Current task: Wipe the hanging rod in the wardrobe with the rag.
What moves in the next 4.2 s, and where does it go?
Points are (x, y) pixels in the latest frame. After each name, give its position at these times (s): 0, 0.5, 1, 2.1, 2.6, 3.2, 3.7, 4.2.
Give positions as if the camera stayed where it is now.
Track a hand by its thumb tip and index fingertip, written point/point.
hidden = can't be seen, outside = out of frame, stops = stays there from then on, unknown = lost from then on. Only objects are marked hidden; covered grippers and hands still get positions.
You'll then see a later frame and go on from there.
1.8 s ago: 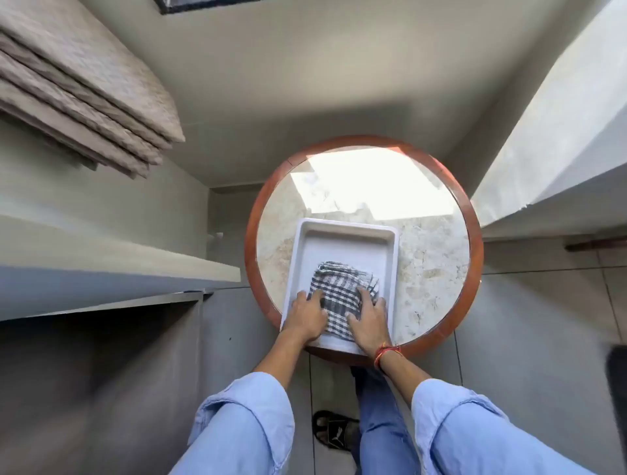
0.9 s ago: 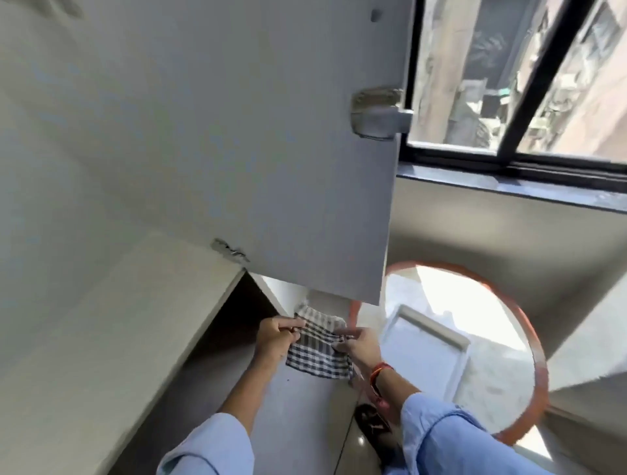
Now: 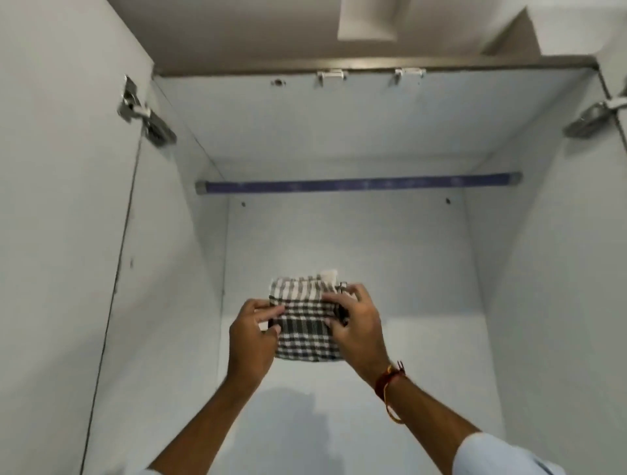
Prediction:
black and white checkered rag: (307, 318) (261, 190) (263, 188) (308, 190) (282, 191) (349, 190) (430, 191) (486, 190)
left hand: (278, 329)/(281, 307) (241, 199)/(238, 176) (239, 194)/(227, 169) (232, 196)/(222, 171) (228, 196)/(220, 171) (268, 194)/(257, 165) (339, 201)/(330, 173) (335, 201)/(328, 173)
right hand: (333, 324)/(324, 299) (282, 191)/(280, 177) (240, 186)/(245, 166) (290, 186)/(294, 172) (262, 187)/(264, 175) (330, 186)/(333, 171) (410, 187)/(412, 171) (471, 183)/(471, 173)

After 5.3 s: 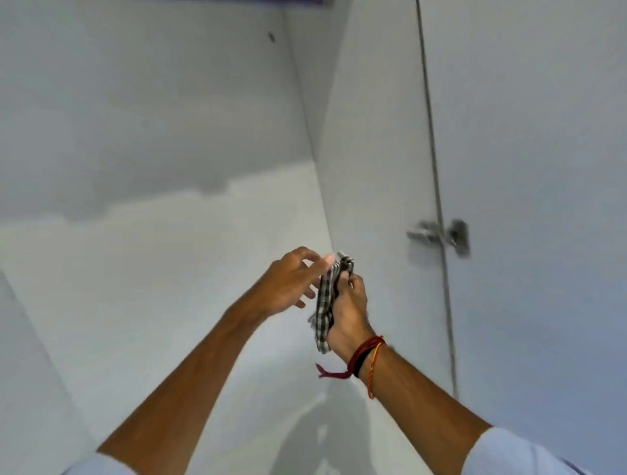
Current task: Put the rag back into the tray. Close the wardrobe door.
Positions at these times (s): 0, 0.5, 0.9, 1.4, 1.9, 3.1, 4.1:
black and white checkered rag: (329, 299) outside outside outside outside hidden hidden
wooden wardrobe door with lock: (539, 225) (539, 225) (539, 225) (539, 225) (539, 225) (470, 238) (369, 239)
left hand: (336, 260)/(326, 267) outside outside outside outside unknown
right hand: (343, 274)/(331, 276) outside outside outside outside outside (351, 367)/(300, 293)

